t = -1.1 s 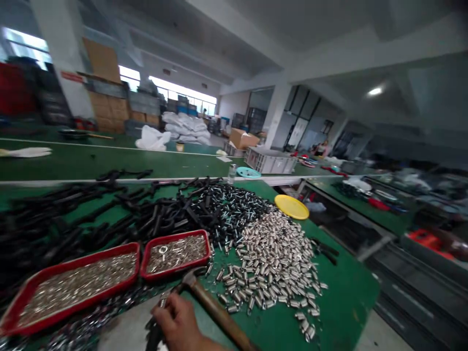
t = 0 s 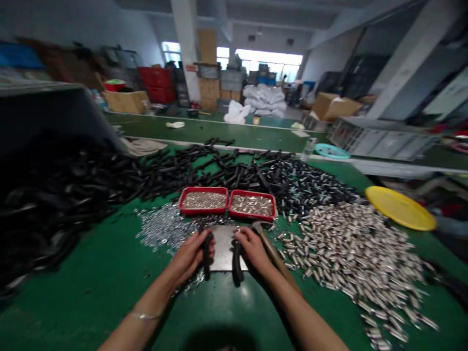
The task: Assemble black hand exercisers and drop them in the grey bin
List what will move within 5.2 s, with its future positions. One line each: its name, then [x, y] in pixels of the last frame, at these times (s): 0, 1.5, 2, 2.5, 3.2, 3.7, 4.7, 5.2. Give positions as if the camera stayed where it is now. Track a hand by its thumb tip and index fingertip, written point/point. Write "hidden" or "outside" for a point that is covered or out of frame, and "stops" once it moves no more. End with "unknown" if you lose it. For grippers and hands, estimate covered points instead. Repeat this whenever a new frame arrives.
black hand exerciser: [236, 258] [229, 256] [234, 241] hidden hidden hidden [230, 248] [229, 254]
left hand: [207, 234]/[212, 235] [233, 267]/[230, 248] unknown
right hand: [235, 233]/[234, 236] [236, 248]/[233, 254] [241, 240]/[244, 236] [250, 203]/[252, 202] [254, 200]/[255, 199] [260, 200]/[256, 200] [240, 231]/[241, 235] [253, 237]/[257, 234]

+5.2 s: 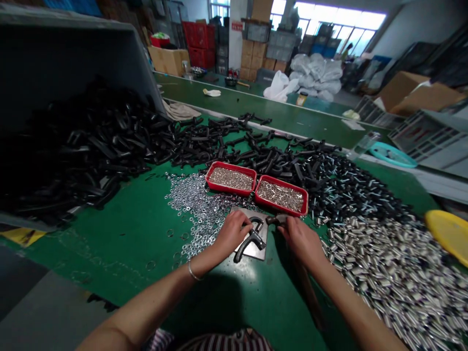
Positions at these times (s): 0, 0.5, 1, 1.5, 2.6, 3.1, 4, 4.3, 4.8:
wooden-handled hammer: [298, 268] [292, 246] [281, 252] [339, 296] hidden hidden [340, 283] stops
left hand: [252, 225]/[250, 227] [256, 245]/[257, 230] [250, 243]/[247, 214] [244, 226]/[242, 209] [224, 175]/[225, 177] [231, 182]/[231, 183] [247, 223]/[247, 224] stops
right hand: [278, 229]/[282, 227] [287, 240]/[284, 236] [277, 247]/[277, 249] [332, 290]/[329, 285] [250, 185]/[251, 187] [244, 177]/[244, 178] [257, 223]/[255, 225] [252, 224]/[251, 226] [251, 224]/[251, 226]

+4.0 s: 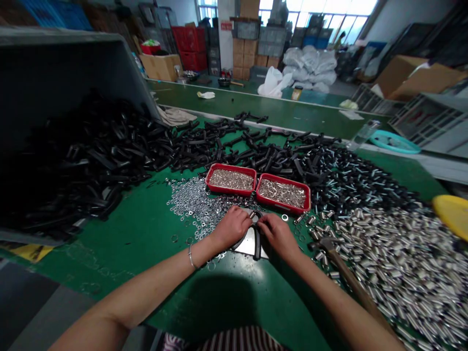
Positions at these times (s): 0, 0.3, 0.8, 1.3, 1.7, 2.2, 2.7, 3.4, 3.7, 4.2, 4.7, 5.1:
wooden-handled hammer: [350, 279] [350, 279] [350, 279] [350, 279] [350, 279] [350, 279] [349, 280] [299, 241] [294, 248] [301, 259] stops
left hand: [251, 223]/[250, 224] [250, 224]/[252, 223] [249, 221]/[250, 222] [251, 223]/[248, 224] [244, 227]/[253, 221] [242, 230]/[251, 221] [223, 178]/[224, 180] [240, 197]/[241, 198] [240, 205]/[242, 208] [253, 206]/[253, 208] [254, 208]/[253, 210] [255, 209]/[254, 211]
right hand: [260, 222]/[258, 225] [255, 224]/[254, 226] [255, 223]/[254, 225] [256, 230]/[249, 222] [260, 237]/[249, 223] [259, 236]/[248, 225] [338, 274]/[347, 277] [281, 235]/[279, 232] [278, 231]/[278, 239] [290, 238]/[287, 245] stops

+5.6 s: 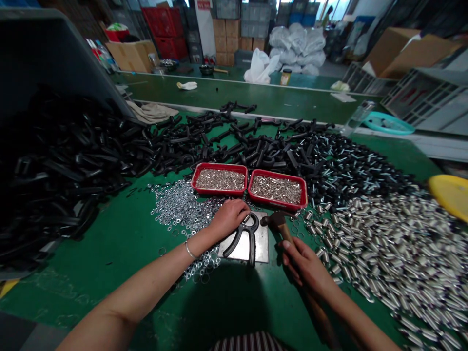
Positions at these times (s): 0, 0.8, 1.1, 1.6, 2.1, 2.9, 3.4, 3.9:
wooden-handled hammer: [297, 261] [284, 225] [281, 231] [319, 240] [359, 259] stops
black hand exerciser: [245, 234] [247, 236] [246, 238] [213, 228] [105, 254] stops
black exerciser handle with spring: hidden hidden hidden hidden hidden [218, 257] [218, 244] [243, 246]
left hand: [250, 211]/[248, 213] [242, 239]/[246, 235] [237, 235]/[237, 233] [203, 239]/[201, 231] [151, 266]/[155, 253] [168, 232]/[173, 231] [187, 237]/[191, 232] [242, 245]/[244, 241]
right hand: [284, 241]/[286, 253] [268, 222]/[273, 228] [266, 229]/[272, 234] [299, 232]/[302, 227] [308, 261]/[301, 252] [222, 258]/[222, 242] [220, 240]/[223, 233] [246, 233]/[250, 242]

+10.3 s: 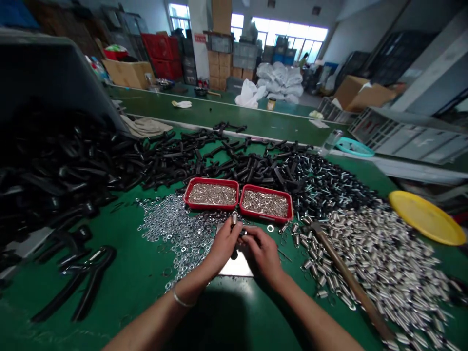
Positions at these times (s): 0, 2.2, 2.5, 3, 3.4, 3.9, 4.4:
black exerciser handle with spring: [238, 237] [243, 243] [238, 247] [238, 245] [238, 248] [242, 246] [243, 256]
left hand: [243, 224]/[242, 226] [244, 232]/[244, 228] [238, 235]/[237, 235] [241, 240]/[241, 237] [235, 234]/[237, 237] [241, 236]/[242, 234] [255, 242]/[252, 237]
right hand: [245, 236]/[241, 229] [252, 244]/[248, 255] [247, 244]/[245, 273] [244, 249]/[236, 266] [242, 255]/[244, 248] [249, 248]/[250, 249] [270, 257]/[268, 254]

